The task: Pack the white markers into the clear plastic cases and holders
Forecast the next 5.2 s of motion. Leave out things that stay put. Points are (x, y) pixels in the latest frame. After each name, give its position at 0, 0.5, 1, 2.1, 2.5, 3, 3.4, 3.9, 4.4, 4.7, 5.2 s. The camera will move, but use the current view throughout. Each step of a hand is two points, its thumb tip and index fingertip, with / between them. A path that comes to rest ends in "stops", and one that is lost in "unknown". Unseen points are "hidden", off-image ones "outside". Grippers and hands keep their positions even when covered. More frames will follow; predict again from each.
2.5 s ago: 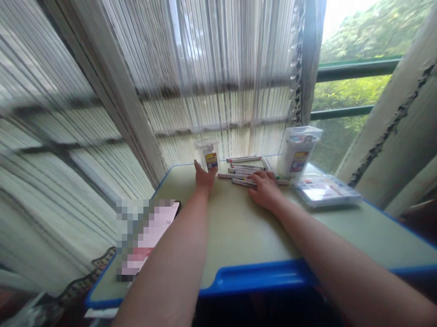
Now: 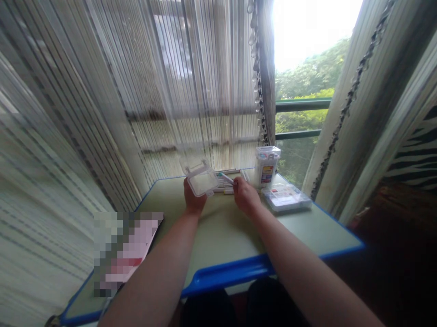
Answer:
clear plastic marker case with hinged lid: hidden (199, 170) (196, 171) (204, 177) (210, 178) (207, 180) (208, 179) (201, 176) (210, 179) stops
white marker with teal cap: (227, 179) (238, 174) (238, 174) (245, 180) (243, 179) (243, 179) (243, 179) (245, 180) (233, 186) (225, 188) (231, 184)
right hand: (235, 184)/(233, 182) (236, 181)/(236, 184) (235, 182)/(236, 186) (236, 179)/(239, 181) (235, 180)/(237, 182) (236, 178)/(238, 178) (237, 179)/(235, 176) (242, 181)/(238, 175) (231, 190)/(222, 184) (229, 183)/(225, 182) (226, 186)/(225, 182)

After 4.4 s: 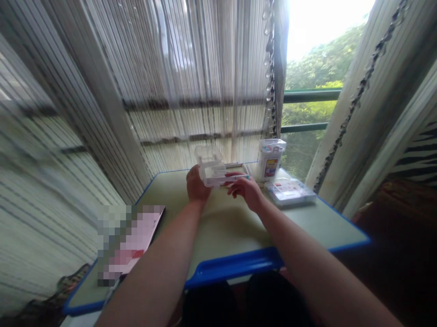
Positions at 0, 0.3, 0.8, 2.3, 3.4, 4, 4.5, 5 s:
white marker with teal cap: (236, 178) (227, 181) (234, 176) (227, 182) (228, 179) (222, 178) stops
left hand: (209, 178)/(203, 169) (213, 178)/(206, 169) (211, 179)/(203, 167) (216, 180)/(208, 166) stops
right hand: (233, 182)/(225, 176) (232, 175)/(227, 175) (228, 179)/(227, 175) (227, 184)/(228, 184) (230, 182)/(227, 180) (237, 183)/(235, 173) (242, 188)/(237, 182) (239, 190)/(233, 189)

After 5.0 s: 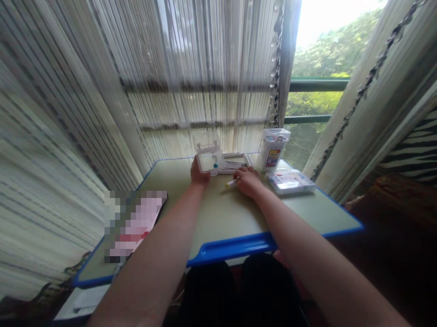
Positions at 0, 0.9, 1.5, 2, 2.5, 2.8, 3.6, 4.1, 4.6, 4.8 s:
white marker with yellow cap: (235, 182) (261, 158) (233, 172) (228, 176) (231, 177) (231, 175) (239, 162) (230, 168) stops
right hand: (239, 179)/(234, 179) (246, 160)/(262, 147) (227, 172)/(229, 156) (222, 179)/(221, 172) (225, 178)/(223, 173) (227, 176)/(225, 172) (238, 165)/(238, 162) (229, 172)/(228, 171) stops

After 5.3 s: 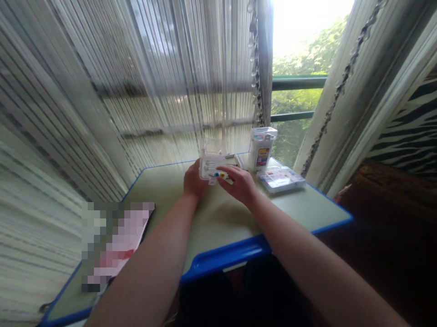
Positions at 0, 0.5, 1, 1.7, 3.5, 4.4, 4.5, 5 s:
white marker with magenta cap: hidden hidden hidden hidden (225, 170) (237, 173) (239, 178) (231, 188)
right hand: (219, 179)/(215, 171) (218, 179)/(216, 175) (218, 179)/(217, 177) (219, 180)/(217, 177) (231, 177)/(229, 180) (226, 169)/(225, 168) (227, 169)/(226, 164) (217, 181)/(215, 175)

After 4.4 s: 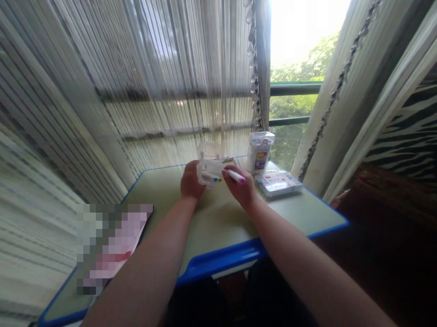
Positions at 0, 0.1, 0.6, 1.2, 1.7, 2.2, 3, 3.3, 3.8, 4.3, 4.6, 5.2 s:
white marker with magenta cap: (235, 176) (236, 181) (228, 191) (230, 176) (222, 176) (218, 175) (215, 182) (213, 181) (215, 182) (215, 182) (216, 182) (209, 180)
right hand: (224, 172)/(223, 171) (225, 172)/(224, 167) (215, 184)/(213, 177) (218, 175)/(219, 174) (215, 178)/(216, 172) (215, 180)/(214, 175) (213, 189)/(213, 183) (212, 185)/(213, 184) (213, 183)/(210, 182) (212, 184)/(209, 181) (213, 182)/(210, 180) (229, 183)/(226, 180)

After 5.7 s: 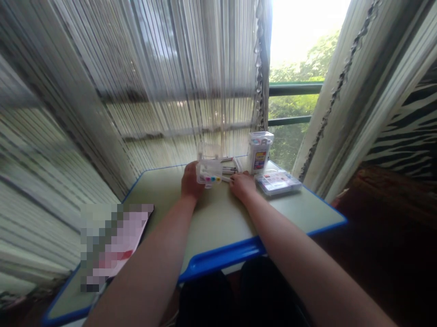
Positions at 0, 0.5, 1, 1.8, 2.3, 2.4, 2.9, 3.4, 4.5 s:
white marker with dark blue cap: (230, 180) (235, 165) (237, 160) (218, 173) (212, 181) (211, 183) (210, 181) stops
left hand: (206, 173)/(201, 165) (202, 171)/(193, 162) (203, 173)/(194, 163) (207, 175)/(200, 163) (205, 174)/(201, 164) stops
right hand: (232, 181)/(231, 181) (231, 166)/(232, 163) (234, 163)/(236, 161) (214, 177)/(214, 173) (207, 184)/(207, 180) (206, 186)/(204, 181) (206, 186)/(203, 181) (207, 185)/(204, 181) (216, 179)/(213, 177)

